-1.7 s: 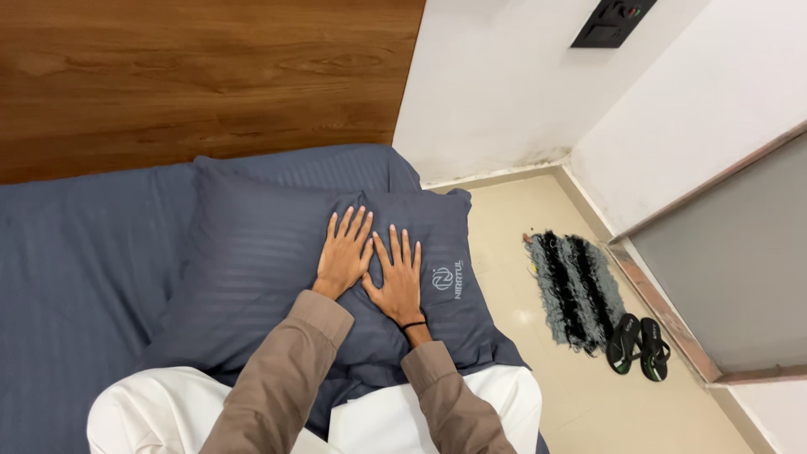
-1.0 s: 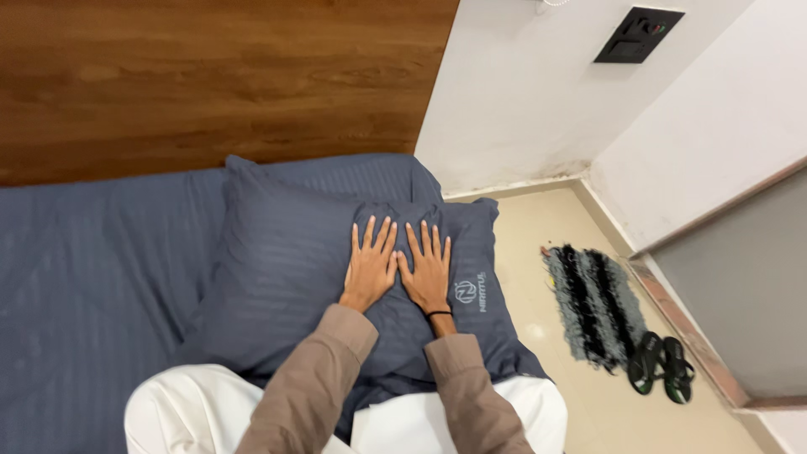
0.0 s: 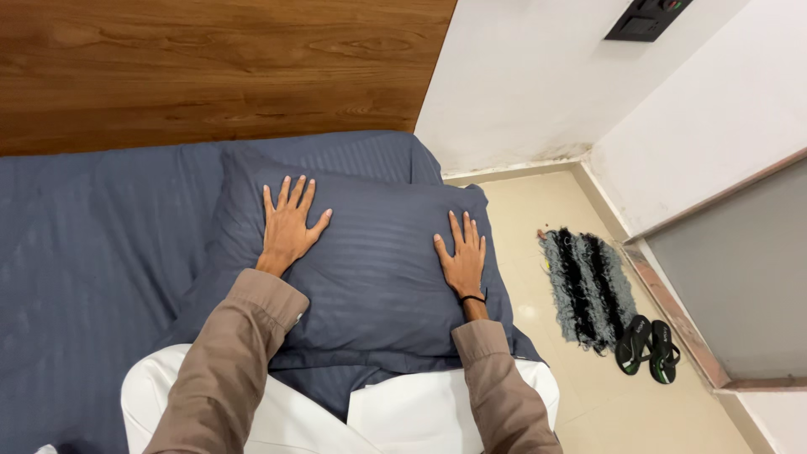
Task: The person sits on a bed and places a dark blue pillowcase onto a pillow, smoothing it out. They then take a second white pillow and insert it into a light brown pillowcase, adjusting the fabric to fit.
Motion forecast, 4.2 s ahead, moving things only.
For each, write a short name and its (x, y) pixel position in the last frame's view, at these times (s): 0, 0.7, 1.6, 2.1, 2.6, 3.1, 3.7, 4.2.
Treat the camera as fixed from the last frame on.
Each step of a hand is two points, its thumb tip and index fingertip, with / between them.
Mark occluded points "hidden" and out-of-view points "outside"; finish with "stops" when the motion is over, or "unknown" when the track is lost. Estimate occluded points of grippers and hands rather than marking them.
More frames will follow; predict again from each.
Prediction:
pillow in dark blue striped pillowcase: (359, 262) (358, 271) (357, 279) (356, 278) (327, 247) (230, 54) (223, 77) (210, 89)
left hand: (329, 213)/(311, 181) (320, 261)/(304, 207) (256, 289)/(215, 256) (263, 257)/(213, 239) (250, 216)/(224, 192) (142, 139)/(90, 128) (148, 196)/(120, 174) (138, 223)/(124, 210)
right hand: (436, 238)/(452, 213) (429, 279)/(449, 242) (426, 316)/(461, 267) (472, 273)/(499, 273) (462, 242)/(470, 232) (368, 121)/(389, 111) (384, 165)/(393, 151) (387, 171)/(391, 154)

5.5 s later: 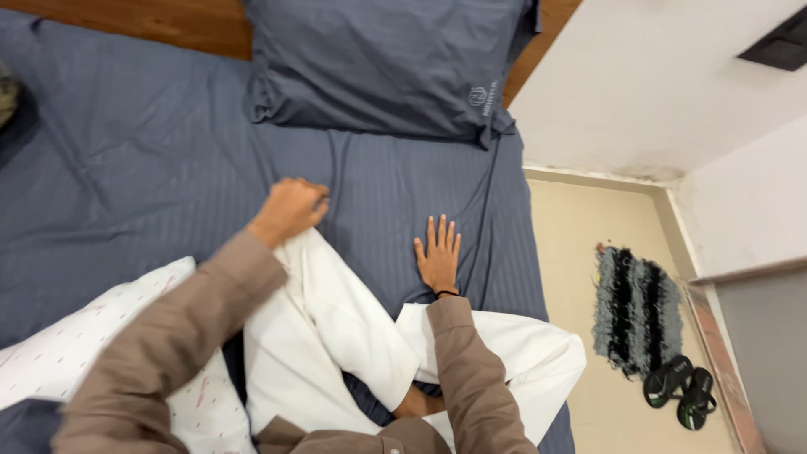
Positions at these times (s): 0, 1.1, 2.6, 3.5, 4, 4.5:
white dotted pillow: (132, 347) (300, 323) (441, 313) (436, 313) (439, 298) (439, 302)
left hand: (325, 203)/(323, 197) (382, 218)/(364, 230) (374, 289)/(385, 250) (563, 154)/(575, 77) (456, 219)/(451, 191) (453, 258)/(456, 221)
right hand: (418, 242)/(433, 220) (322, 350)/(328, 301) (509, 292)/(554, 261) (463, 249)/(493, 225) (466, 248)/(494, 224) (465, 245)/(484, 211)

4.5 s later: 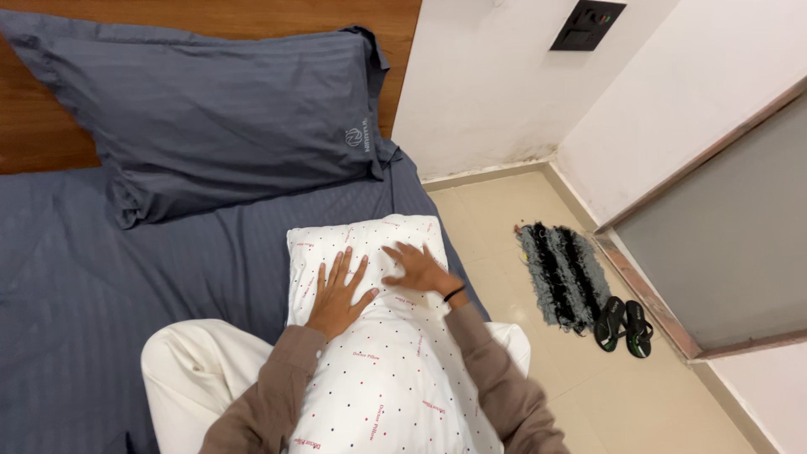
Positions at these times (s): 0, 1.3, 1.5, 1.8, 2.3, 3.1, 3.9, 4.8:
white dotted pillow: (376, 340) (378, 354) (380, 306) (375, 258) (397, 243) (373, 259) stops
left hand: (374, 292)/(365, 257) (355, 327)/(315, 294) (360, 277)/(324, 233) (379, 275)/(365, 232) (394, 228)/(374, 174) (354, 267)/(345, 236) (363, 273)/(353, 241) (365, 215)/(355, 185)
right hand: (381, 275)/(388, 237) (414, 310)/(449, 285) (439, 267)/(464, 242) (403, 280)/(421, 245) (360, 268)/(381, 224) (359, 298)/(366, 262) (395, 240)/(413, 210) (388, 252)/(397, 224)

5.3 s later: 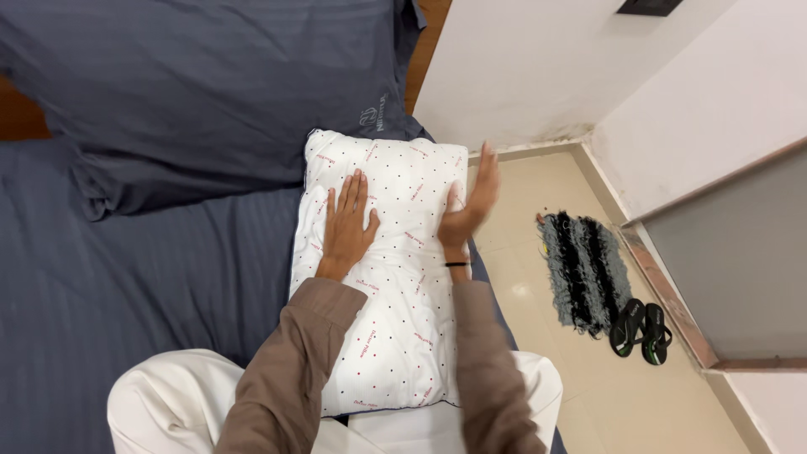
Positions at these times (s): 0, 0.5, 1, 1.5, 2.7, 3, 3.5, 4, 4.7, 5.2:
white dotted pillow: (385, 271) (400, 292) (405, 348) (405, 353) (416, 345) (407, 347) (378, 314) stops
light brown pillowcase: hidden hidden hidden hidden (462, 449) (385, 283) (374, 249) (362, 267) (374, 341) (382, 327)
left hand: (373, 213)/(362, 178) (373, 220)/(361, 187) (357, 341)/(346, 295) (285, 452)/(284, 430) (428, 362)/(438, 297) (328, 320)/(342, 276) (312, 289)/(332, 270) (284, 292)/(285, 271) (387, 447)/(405, 422) (335, 413)/(358, 388)
right hand: (452, 182)/(488, 158) (393, 263)/(411, 230) (401, 279)/(416, 246) (408, 291)/(421, 259) (413, 286)/(425, 263) (416, 293)/(425, 270) (420, 302)/(419, 287) (498, 286)/(491, 272) (430, 380)/(433, 374) (351, 436)/(364, 417)

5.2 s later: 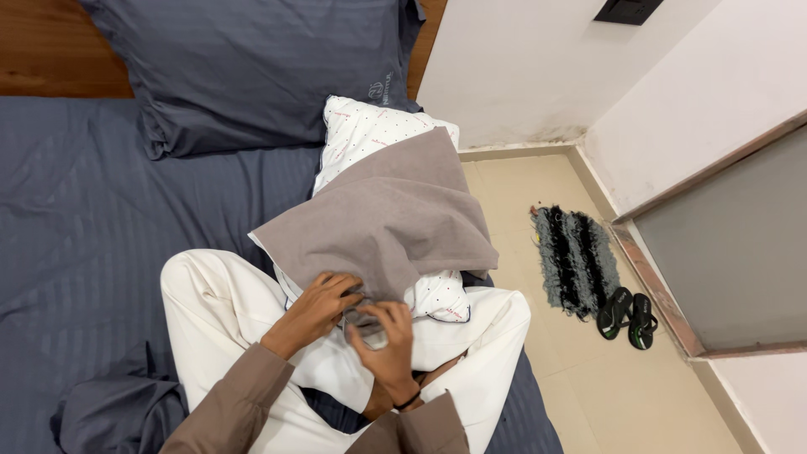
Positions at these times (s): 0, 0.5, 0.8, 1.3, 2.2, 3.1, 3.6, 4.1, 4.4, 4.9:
white dotted pillow: (382, 214) (382, 214) (382, 214) (382, 214) (382, 214) (376, 233) (375, 260) (387, 310) (387, 318) (380, 301)
light brown pillowcase: (381, 222) (390, 234) (411, 248) (397, 306) (399, 337) (369, 144) stops
left hand: (342, 318)/(360, 299) (328, 281)/(345, 268) (294, 282)/(313, 248) (246, 401)/(276, 398) (328, 318)/(349, 309) (337, 187)/(313, 165) (342, 208)/(336, 214) (331, 291)/(317, 285) (321, 235)/(330, 218) (366, 223)/(375, 207)
right hand: (354, 327)/(365, 310) (417, 310)/(427, 301) (511, 314)/(523, 317) (514, 420)/(508, 412) (480, 334)/(476, 330) (425, 208)/(440, 197) (426, 219)/(432, 230) (442, 297)/(459, 298) (434, 274)/(467, 263) (411, 228)/(448, 224)

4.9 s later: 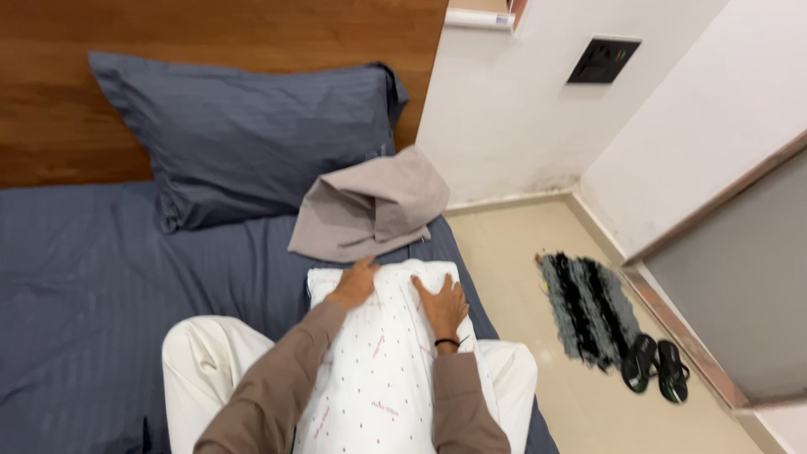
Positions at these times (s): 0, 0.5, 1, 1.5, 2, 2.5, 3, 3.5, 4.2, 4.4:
white dotted pillow: (382, 363) (385, 364) (392, 359) (393, 358) (379, 366) (380, 362) (358, 376) (350, 368) (351, 363) (350, 361)
light brown pillowcase: (368, 204) (376, 209) (371, 202) (369, 208) (371, 221) (377, 221) (390, 231) (372, 231) (364, 227) (361, 224)
left hand: (369, 283)/(377, 266) (364, 252)/(370, 248) (344, 221)/(350, 214) (372, 232)/(367, 234) (392, 250)/(394, 236) (446, 235)/(450, 231) (359, 259)/(369, 252) (317, 272)/(313, 265) (303, 259)/(297, 253) (308, 260)/(304, 253)
right hand: (411, 285)/(450, 279) (426, 296)/(433, 300) (454, 294)/(458, 284) (450, 294)/(458, 281) (428, 279)/(432, 278) (394, 292)/(418, 261) (406, 292)/(421, 283) (310, 326)/(326, 308) (341, 292)/(324, 256) (337, 290)/(310, 254)

